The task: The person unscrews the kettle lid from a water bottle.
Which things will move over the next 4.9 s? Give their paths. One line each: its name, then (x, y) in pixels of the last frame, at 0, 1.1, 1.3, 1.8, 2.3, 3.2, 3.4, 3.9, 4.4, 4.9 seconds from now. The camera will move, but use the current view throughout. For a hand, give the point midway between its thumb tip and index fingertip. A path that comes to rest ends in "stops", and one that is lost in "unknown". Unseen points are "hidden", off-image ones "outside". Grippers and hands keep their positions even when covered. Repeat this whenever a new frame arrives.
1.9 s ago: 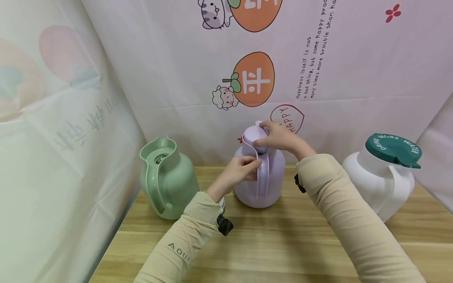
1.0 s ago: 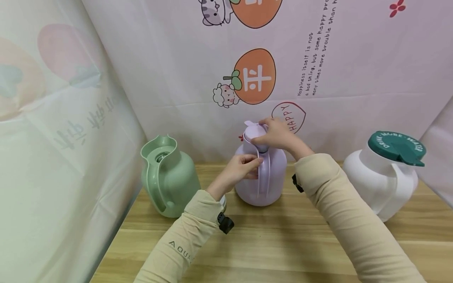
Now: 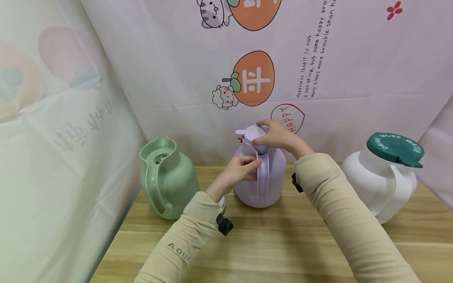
right hand: (259, 133) (259, 133) (260, 126) (259, 133) (260, 133) (260, 131) (260, 132) (260, 132) (261, 130) (264, 123)

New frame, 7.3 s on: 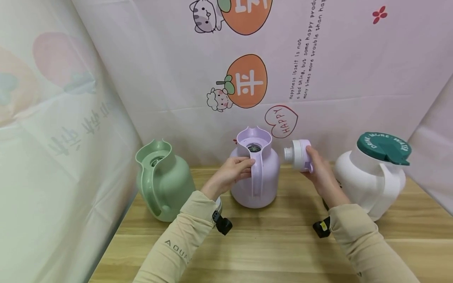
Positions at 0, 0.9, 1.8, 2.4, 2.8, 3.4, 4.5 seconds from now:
purple and white kettle lid: (299, 155) (294, 179) (294, 187) (288, 186) (280, 182) (278, 178) (276, 182)
purple kettle: (255, 173) (254, 172) (254, 174) (251, 171) (244, 169) (240, 167) (240, 167)
left hand: (261, 162) (255, 158) (259, 160) (254, 157) (246, 155) (242, 154) (242, 156)
right hand: (309, 147) (306, 171) (307, 180) (302, 179) (293, 176) (288, 172) (285, 178)

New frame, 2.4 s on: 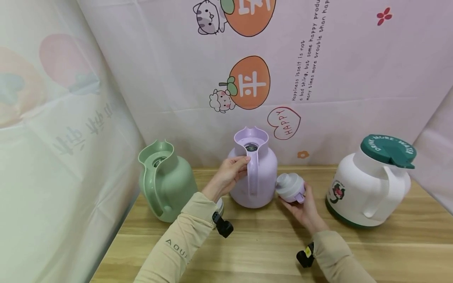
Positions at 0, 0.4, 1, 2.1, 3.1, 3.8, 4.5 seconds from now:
purple and white kettle lid: (290, 188) (283, 184) (280, 180) (279, 184) (280, 187) (282, 188) (284, 188)
purple kettle: (253, 173) (246, 170) stops
left hand: (257, 159) (248, 156) (245, 155) (244, 157) (242, 156) (237, 154) (229, 140)
right hand: (304, 181) (296, 177) (290, 174) (288, 179) (298, 190) (300, 192) (311, 185)

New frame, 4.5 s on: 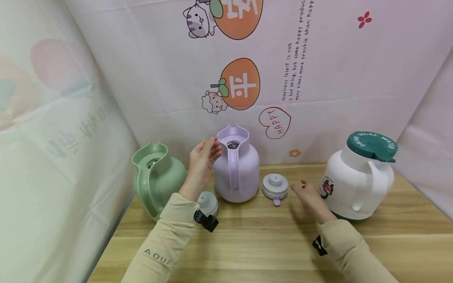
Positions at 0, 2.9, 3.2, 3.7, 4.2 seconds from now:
left hand: (221, 140) (368, 171) unknown
right hand: (302, 182) (379, 138) (373, 138) (371, 138) (368, 139)

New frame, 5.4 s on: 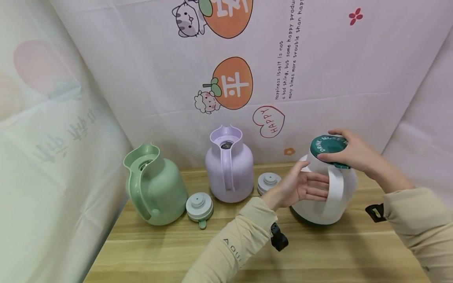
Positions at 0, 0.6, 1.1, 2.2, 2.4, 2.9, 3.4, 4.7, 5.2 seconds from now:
left hand: (326, 171) (326, 173) (331, 177) (340, 181) (340, 181) (341, 181) (341, 182) (346, 180) (347, 180)

